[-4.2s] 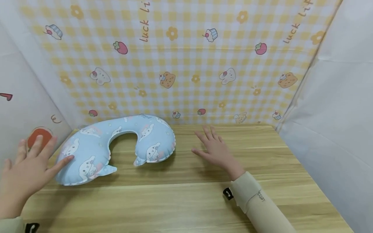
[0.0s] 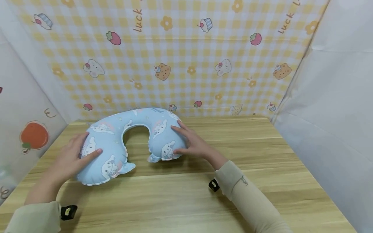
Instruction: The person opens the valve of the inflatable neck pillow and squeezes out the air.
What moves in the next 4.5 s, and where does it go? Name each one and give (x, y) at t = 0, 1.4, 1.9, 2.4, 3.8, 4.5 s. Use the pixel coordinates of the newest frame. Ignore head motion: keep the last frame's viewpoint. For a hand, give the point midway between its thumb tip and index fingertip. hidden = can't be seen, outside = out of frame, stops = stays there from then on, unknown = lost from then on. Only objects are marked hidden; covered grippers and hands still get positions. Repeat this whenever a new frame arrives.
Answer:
light blue inflatable neck pillow: (134, 123) (154, 128) (161, 130) (168, 132) (170, 135) (176, 139)
left hand: (90, 141) (110, 150) (117, 153) (122, 158) (120, 144) (128, 148)
right hand: (169, 140) (193, 153) (202, 158) (211, 163) (206, 134) (215, 141)

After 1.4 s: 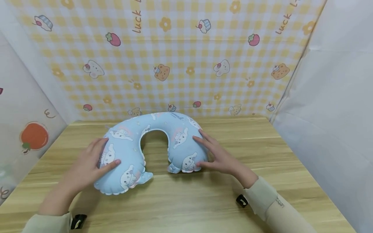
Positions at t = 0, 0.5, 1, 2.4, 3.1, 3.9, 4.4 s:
light blue inflatable neck pillow: (153, 127) (160, 129) (167, 132) (169, 135) (175, 138) (183, 140) (183, 141)
left hand: (109, 150) (117, 153) (122, 157) (120, 144) (127, 148) (135, 149) (136, 148)
right hand: (192, 152) (201, 157) (210, 162) (205, 134) (214, 140) (223, 145) (224, 144)

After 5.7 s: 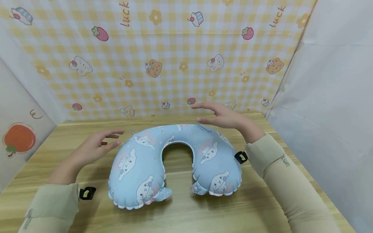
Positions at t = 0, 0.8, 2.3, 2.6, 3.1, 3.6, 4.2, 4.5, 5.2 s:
left hand: (119, 137) (127, 130) (128, 134) stops
right hand: (192, 114) (154, 112) (139, 137) (137, 141) (136, 142) unknown

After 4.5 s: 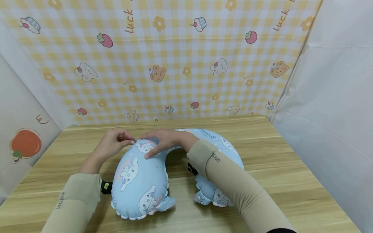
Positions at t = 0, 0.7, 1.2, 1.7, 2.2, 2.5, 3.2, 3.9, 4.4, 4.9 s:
left hand: (130, 143) (132, 141) (133, 143) (134, 145) (128, 146) (128, 152) (139, 159) (139, 161) stops
right hand: (139, 147) (140, 149) (140, 151) (141, 153) (143, 148) (145, 146) (147, 153) (146, 156) (145, 157) unknown

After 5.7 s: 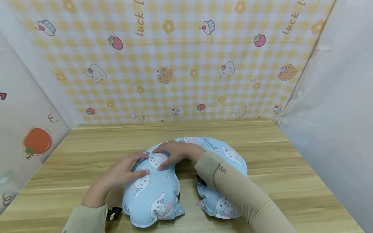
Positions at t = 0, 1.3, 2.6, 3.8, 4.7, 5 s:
left hand: (146, 165) (147, 167) (148, 170) (148, 173) (138, 171) (141, 183)
right hand: (152, 161) (153, 163) (153, 166) (154, 167) (153, 162) (156, 174)

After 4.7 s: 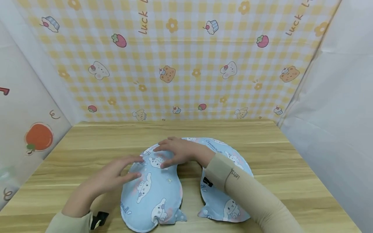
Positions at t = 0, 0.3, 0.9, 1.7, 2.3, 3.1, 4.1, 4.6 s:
left hand: (140, 169) (142, 181) (145, 194) stops
right hand: (155, 161) (157, 173) (158, 182) unknown

